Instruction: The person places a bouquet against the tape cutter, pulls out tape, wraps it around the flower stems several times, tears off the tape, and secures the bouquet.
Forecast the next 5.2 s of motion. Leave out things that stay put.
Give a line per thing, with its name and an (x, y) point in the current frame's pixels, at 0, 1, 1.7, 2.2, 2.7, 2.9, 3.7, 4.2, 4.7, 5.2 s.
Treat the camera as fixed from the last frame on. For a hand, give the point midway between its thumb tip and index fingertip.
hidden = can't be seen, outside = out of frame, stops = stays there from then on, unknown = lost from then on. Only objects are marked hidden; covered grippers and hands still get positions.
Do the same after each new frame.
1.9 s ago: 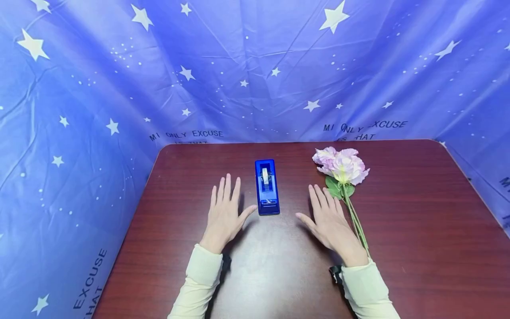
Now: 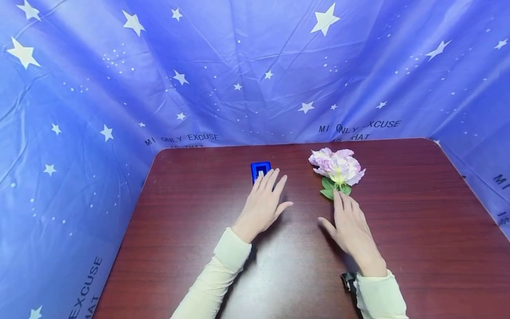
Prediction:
left hand: (295, 189) (315, 194) (327, 198) (330, 202) (336, 203) (338, 203) (347, 202) (352, 206) stops
right hand: (335, 205) (344, 210) (350, 218) (354, 226) (359, 224) stops

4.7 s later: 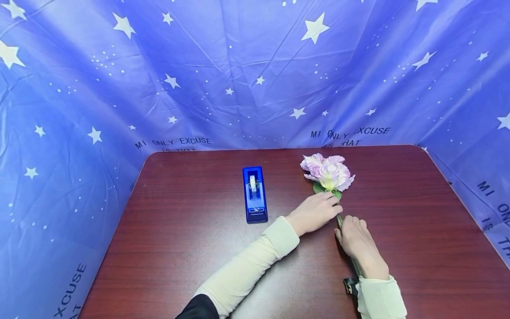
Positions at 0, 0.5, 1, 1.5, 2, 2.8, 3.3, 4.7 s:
pink and white flower bouquet: (331, 190) (329, 190) (329, 190) (328, 189) (327, 189) (324, 190) (322, 190) (309, 191)
left hand: (344, 212) (344, 213) (344, 213) (344, 213) (344, 213) (344, 212) (342, 213) (331, 214)

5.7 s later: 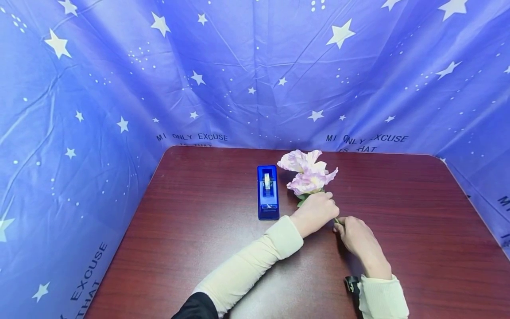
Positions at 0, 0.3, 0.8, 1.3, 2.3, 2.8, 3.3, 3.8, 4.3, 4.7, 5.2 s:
pink and white flower bouquet: (313, 191) (311, 191) (307, 190) (302, 190) (290, 192) (283, 193) (274, 199) (262, 201) (254, 203) (248, 205) (241, 212)
left hand: (338, 214) (337, 212) (335, 212) (331, 210) (321, 209) (314, 211) (306, 214) (295, 216) (288, 216) (284, 217) (276, 221)
right hand: (343, 230) (342, 228) (338, 226) (334, 225) (326, 223) (320, 222) (313, 222) (307, 223) (300, 223) (296, 223) (292, 226)

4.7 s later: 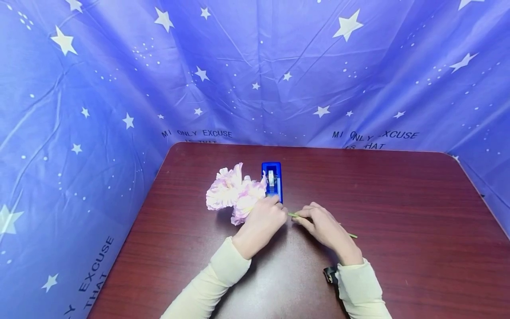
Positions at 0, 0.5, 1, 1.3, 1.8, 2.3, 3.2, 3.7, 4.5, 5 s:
pink and white flower bouquet: (252, 202) (244, 209) (239, 214) (239, 216) stops
left hand: (288, 215) (280, 218) (275, 222) (275, 224) (275, 226) (271, 224) stops
right hand: (300, 221) (295, 224) (291, 225) (291, 225) (292, 225) (291, 224) (291, 222) (289, 220) (288, 208) (288, 205)

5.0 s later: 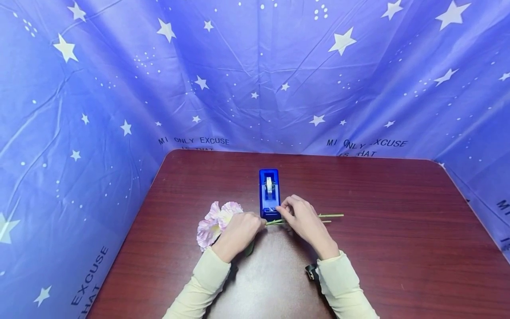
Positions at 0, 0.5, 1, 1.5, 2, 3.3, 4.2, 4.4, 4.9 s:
right hand: (287, 211) (282, 209) (279, 209) (278, 209) (276, 207) (278, 210) (280, 221) (281, 223) (278, 226)

